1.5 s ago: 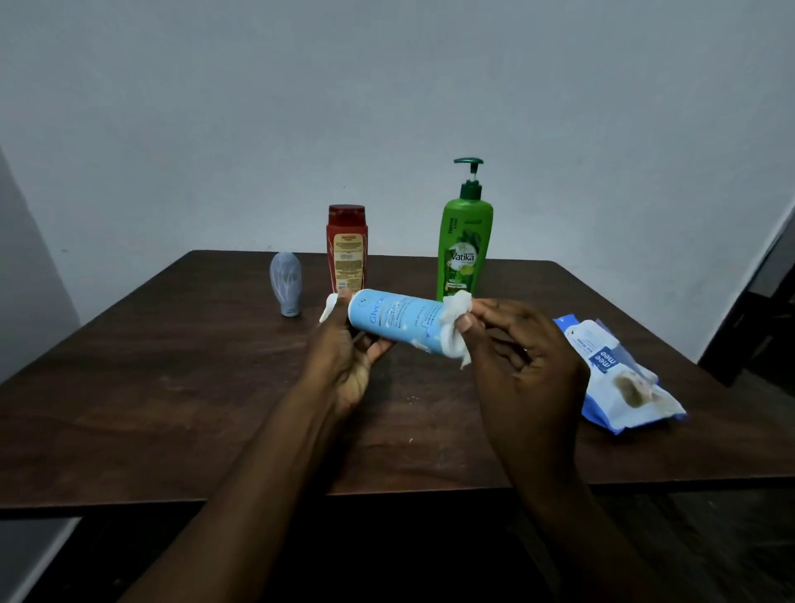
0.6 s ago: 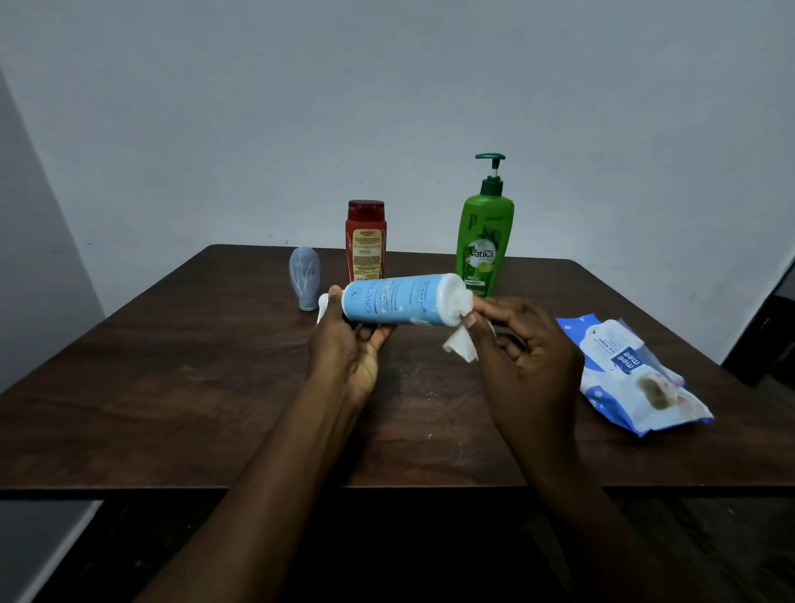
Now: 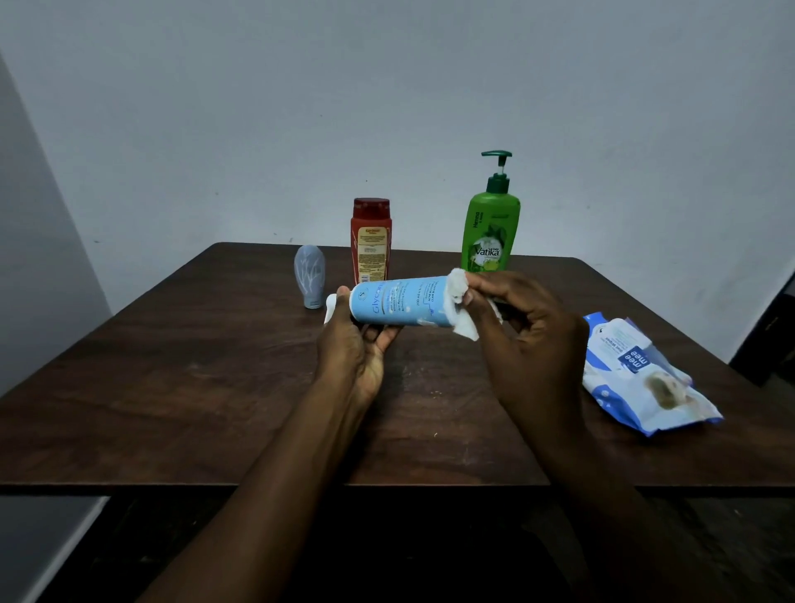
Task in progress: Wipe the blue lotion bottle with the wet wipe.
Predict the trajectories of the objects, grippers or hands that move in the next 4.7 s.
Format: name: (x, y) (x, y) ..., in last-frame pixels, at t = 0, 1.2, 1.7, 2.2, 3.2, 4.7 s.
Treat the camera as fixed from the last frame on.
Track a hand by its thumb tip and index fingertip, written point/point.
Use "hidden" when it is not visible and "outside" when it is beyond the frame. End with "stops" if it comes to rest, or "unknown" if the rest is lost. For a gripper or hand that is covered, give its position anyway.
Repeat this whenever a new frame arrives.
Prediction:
blue lotion pump bottle: (394, 302) (421, 299) (434, 345) (445, 348) (439, 346) (424, 338)
left hand: (353, 288)/(362, 288) (384, 259)/(382, 249) (432, 284)/(443, 257) (440, 290)/(446, 263) (460, 293)/(457, 260) (451, 349)/(403, 280)
right hand: (474, 294)/(470, 274) (447, 340)/(461, 290) (453, 310)/(455, 275) (467, 289)/(454, 269) (470, 309)/(467, 288) (479, 308)/(487, 288)

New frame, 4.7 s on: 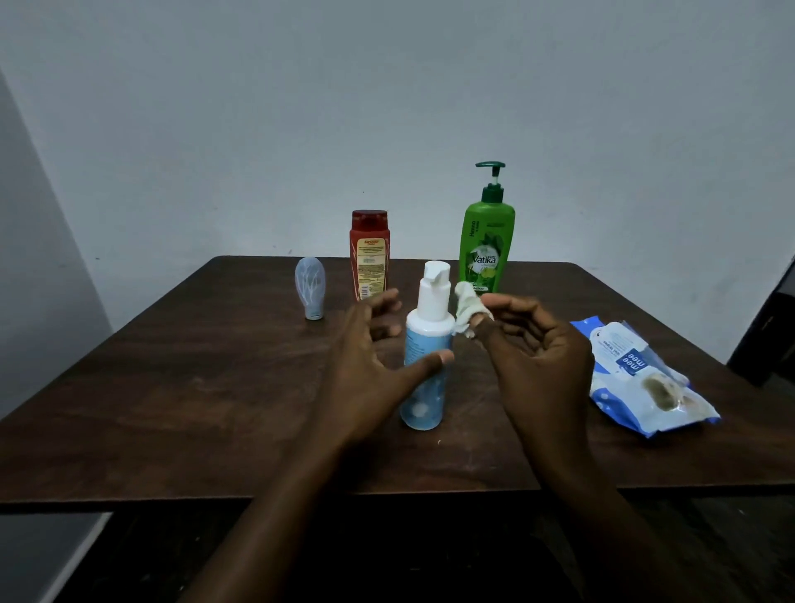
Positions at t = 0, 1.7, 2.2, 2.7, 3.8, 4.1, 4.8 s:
white wet wipe: (468, 308) (409, 288) (417, 292) (413, 271) (404, 281) (442, 277) (433, 277)
right hand: (479, 317)/(486, 298) (358, 382)/(411, 292) (378, 388)/(419, 301) (475, 235)/(399, 257) (425, 293)/(407, 272) (469, 290)/(462, 265) (429, 288)/(439, 226)

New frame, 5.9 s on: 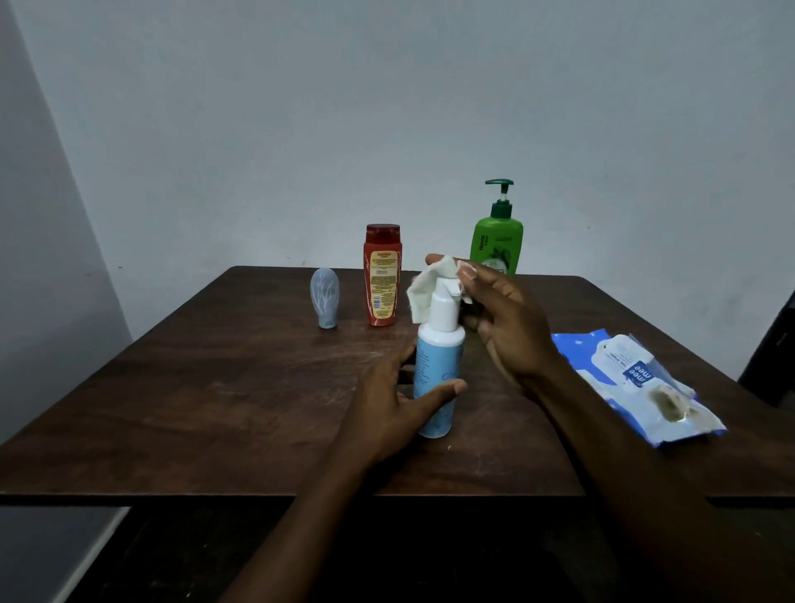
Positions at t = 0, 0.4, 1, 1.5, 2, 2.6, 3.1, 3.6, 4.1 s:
blue lotion pump bottle: (439, 362) (428, 354) (413, 352) (422, 371) (418, 335) (424, 325) (430, 328) (424, 323) (430, 315)
white wet wipe: (430, 282) (453, 322) (432, 409) (427, 340) (443, 381) (451, 383) (463, 334) (484, 360) (495, 336)
left hand: (463, 381)/(438, 334) (442, 371)/(434, 335) (410, 351)/(417, 338) (416, 328)/(427, 321) (403, 307)/(416, 318) (404, 305)/(424, 311) (415, 307)/(426, 308) (405, 305)/(426, 310) (410, 297)/(430, 302)
right hand: (460, 276)/(435, 266) (451, 347)/(444, 321) (435, 448)/(425, 406) (427, 369)/(419, 334) (466, 411)/(449, 393) (450, 394)/(464, 380) (482, 352)/(478, 331) (480, 376)/(487, 352) (502, 347)/(504, 324)

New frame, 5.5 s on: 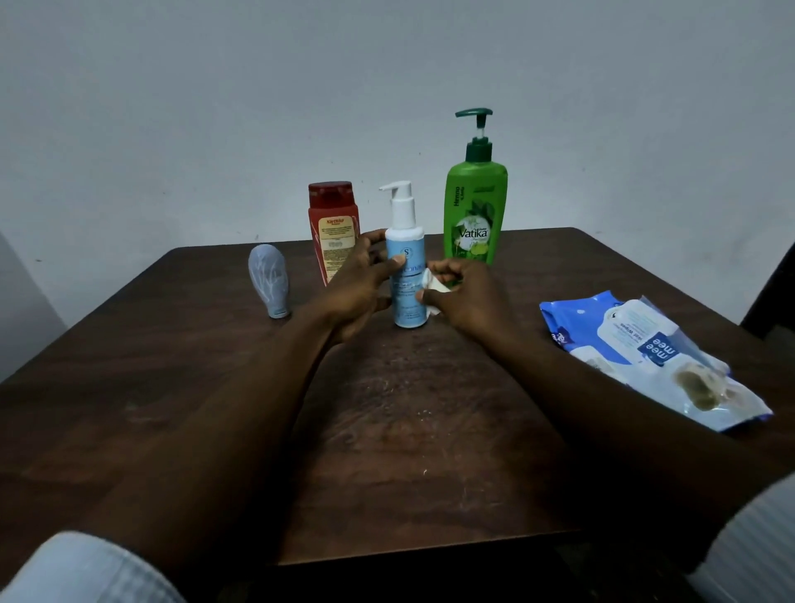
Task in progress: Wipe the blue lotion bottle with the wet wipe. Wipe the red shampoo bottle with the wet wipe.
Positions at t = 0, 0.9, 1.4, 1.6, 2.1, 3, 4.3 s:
blue lotion pump bottle: (407, 266) (390, 241) (348, 243) stops
white wet wipe: (432, 288) (419, 273) (429, 283) (417, 293) (415, 298) (408, 266) (398, 353)
red shampoo bottle: (334, 236) (334, 236) (334, 236) (334, 236) (321, 243) (336, 317) (326, 324)
left hand: (403, 259)/(397, 234) (394, 254)/(381, 230) (383, 249)/(364, 224) (327, 200)/(298, 177) (340, 206)/(331, 193) (358, 243)/(360, 237) (332, 244)/(383, 247)
right hand: (419, 293)/(427, 265) (412, 276)/(419, 254) (421, 282)/(432, 259) (413, 289)/(421, 265) (411, 295)/(416, 273) (416, 262)/(421, 237) (398, 353)/(387, 337)

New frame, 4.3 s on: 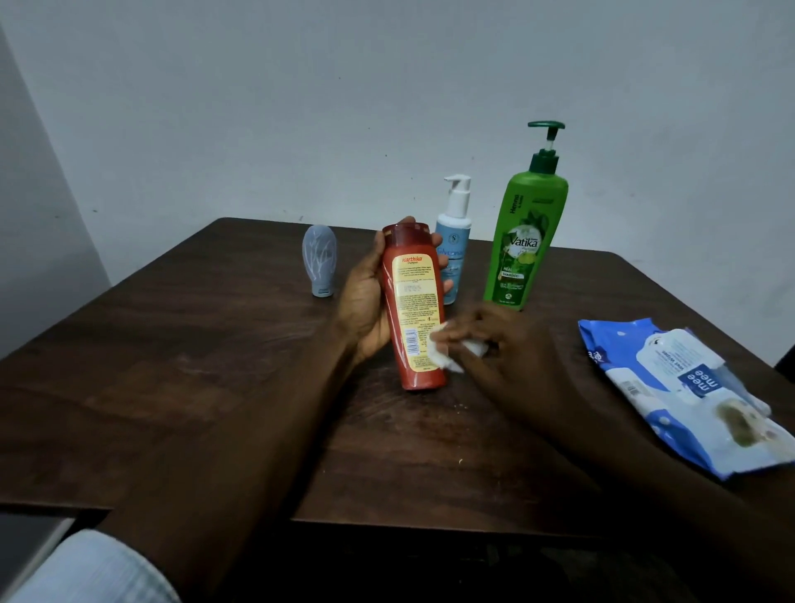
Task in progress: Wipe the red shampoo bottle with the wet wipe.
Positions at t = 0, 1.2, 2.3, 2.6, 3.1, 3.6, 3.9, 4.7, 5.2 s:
white wet wipe: (445, 348) (420, 261) (401, 249) (402, 245) (406, 313) (438, 376) (437, 302) (448, 298) (471, 380)
red shampoo bottle: (415, 306) (413, 312) (419, 322) (420, 322) (422, 337) (424, 313) (436, 329) (445, 339) (442, 332)
left hand: (394, 234)/(437, 245) (388, 242)/(431, 234) (402, 247)/(436, 240) (401, 249)/(423, 236) (404, 241)/(424, 234) (405, 230)/(429, 227) (413, 235)/(436, 222) (424, 257)/(441, 244) (422, 256)/(437, 244)
right hand: (445, 348)/(437, 331) (431, 279)/(426, 261) (422, 256)/(408, 246) (423, 249)/(409, 239) (431, 326)/(408, 314) (461, 381)/(435, 371) (458, 314)/(440, 295) (475, 308)/(450, 295) (498, 396)/(469, 376)

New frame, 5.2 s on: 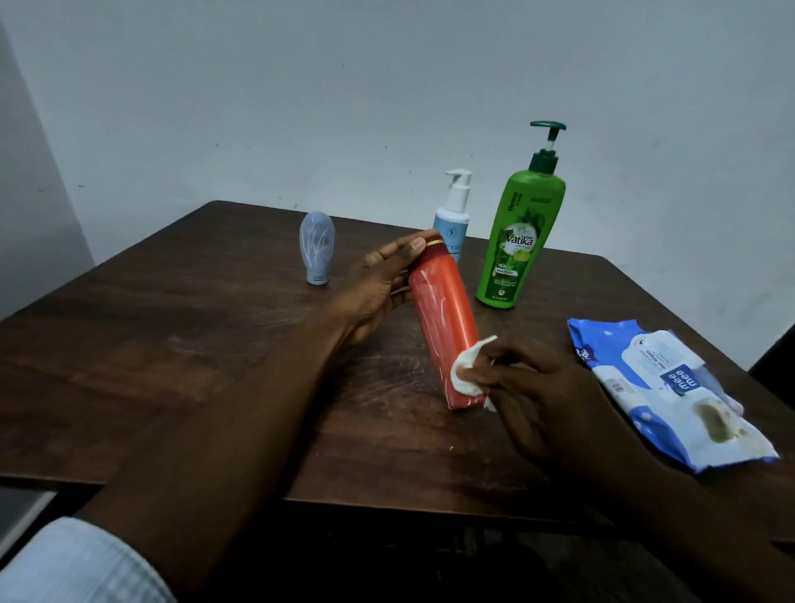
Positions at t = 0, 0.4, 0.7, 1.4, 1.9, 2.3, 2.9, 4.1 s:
white wet wipe: (467, 369) (459, 322) (454, 290) (434, 246) (453, 342) (468, 392) (433, 262) (449, 373)

